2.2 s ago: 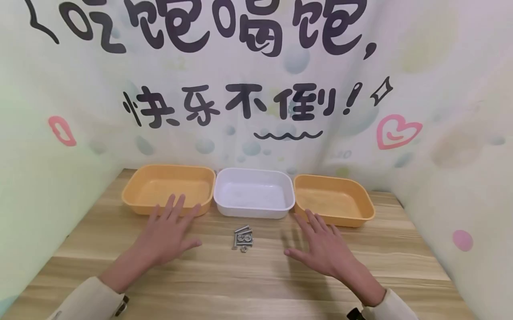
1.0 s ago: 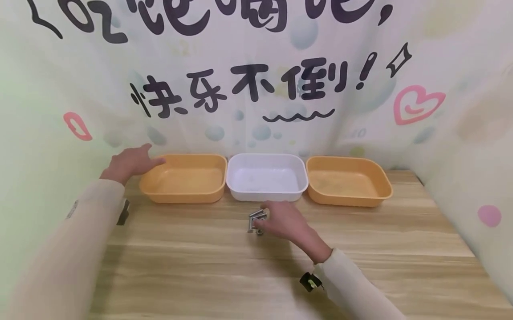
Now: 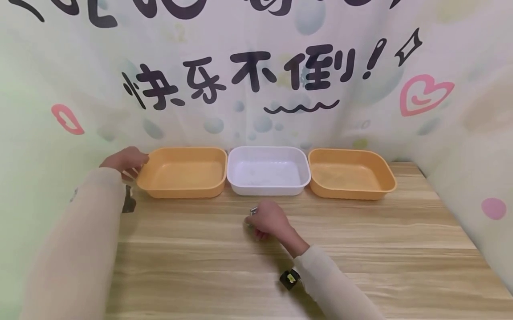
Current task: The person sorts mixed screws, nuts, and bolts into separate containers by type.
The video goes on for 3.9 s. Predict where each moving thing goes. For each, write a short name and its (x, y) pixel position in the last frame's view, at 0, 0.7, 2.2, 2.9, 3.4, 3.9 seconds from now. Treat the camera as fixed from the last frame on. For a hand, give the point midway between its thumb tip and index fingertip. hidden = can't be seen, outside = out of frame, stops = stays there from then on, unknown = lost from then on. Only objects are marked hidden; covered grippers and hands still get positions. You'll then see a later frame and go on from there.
silver bolt: hidden (242, 225) (221, 199) (215, 168) (210, 168) hidden
right hand: (251, 225) (248, 226) (220, 203) (212, 172) (209, 166) (209, 168)

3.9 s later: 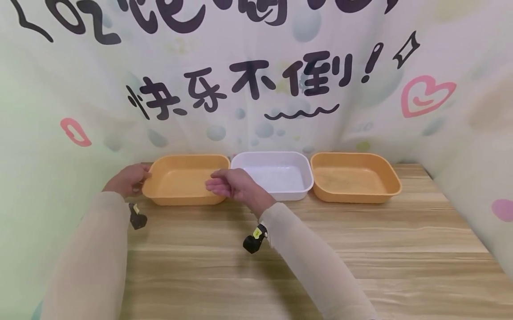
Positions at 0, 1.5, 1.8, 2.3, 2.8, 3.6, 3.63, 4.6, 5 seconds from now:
silver bolt: hidden hidden (264, 226) (264, 226) (264, 227) (251, 206) (251, 204) (227, 175) (215, 174)
right hand: (211, 174) (251, 207) (259, 218) (269, 227) (273, 227) (259, 213) (258, 212) (228, 183) (215, 179)

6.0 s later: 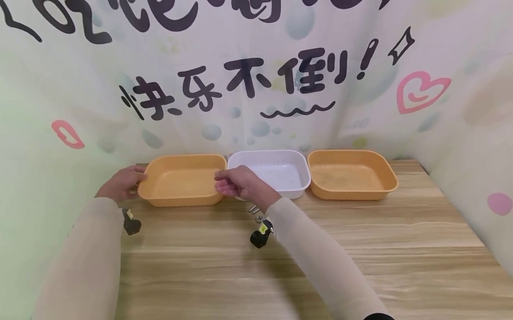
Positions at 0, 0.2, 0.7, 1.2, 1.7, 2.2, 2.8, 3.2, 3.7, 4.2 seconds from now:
silver bolt: (252, 208) (252, 208) hidden hidden hidden hidden hidden hidden (230, 202) hidden
right hand: (214, 177) (220, 182) (234, 191) (244, 205) (249, 210) (250, 210) (254, 217) (253, 214) (228, 209) (219, 186)

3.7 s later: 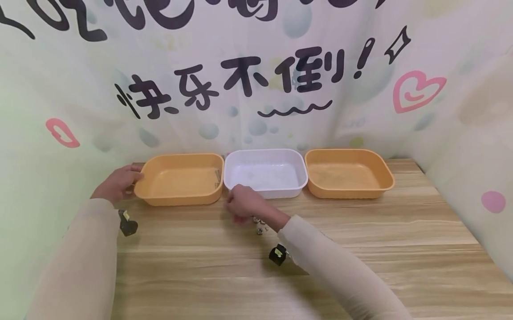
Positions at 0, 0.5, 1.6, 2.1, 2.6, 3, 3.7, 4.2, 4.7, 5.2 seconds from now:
silver bolt: (227, 201) hidden (199, 190) (199, 190) (199, 190) (199, 190) hidden hidden hidden hidden
right hand: (225, 208) (216, 185) (212, 175) (215, 176) (232, 186) (241, 202) (246, 214) (248, 217) (251, 218) (248, 214)

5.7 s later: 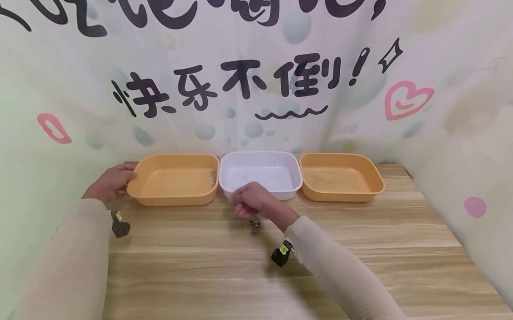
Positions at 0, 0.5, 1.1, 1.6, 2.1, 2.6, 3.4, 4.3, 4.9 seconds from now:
silver bolt: hidden hidden (198, 168) (192, 184) (206, 185) (206, 185) hidden hidden hidden
left hand: (137, 171) (138, 171) (138, 172) (138, 172) (138, 171) (124, 161) (203, 150) (219, 175) (221, 175)
right hand: (229, 201) (218, 189) (195, 170) (202, 171) (208, 174) (226, 169) (263, 199) (257, 224) (257, 225)

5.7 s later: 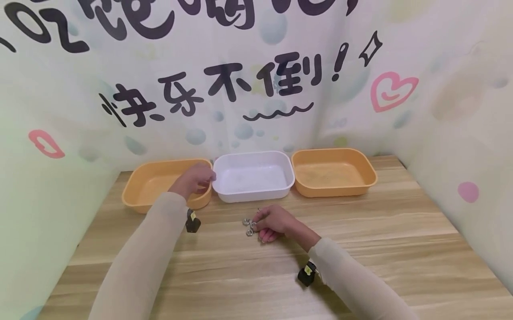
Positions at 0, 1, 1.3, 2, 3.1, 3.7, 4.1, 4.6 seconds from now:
silver hex nut: (254, 224) hidden hidden hidden (276, 181) stops
right hand: (252, 227) (251, 177) (255, 172) (255, 181) (241, 220) stops

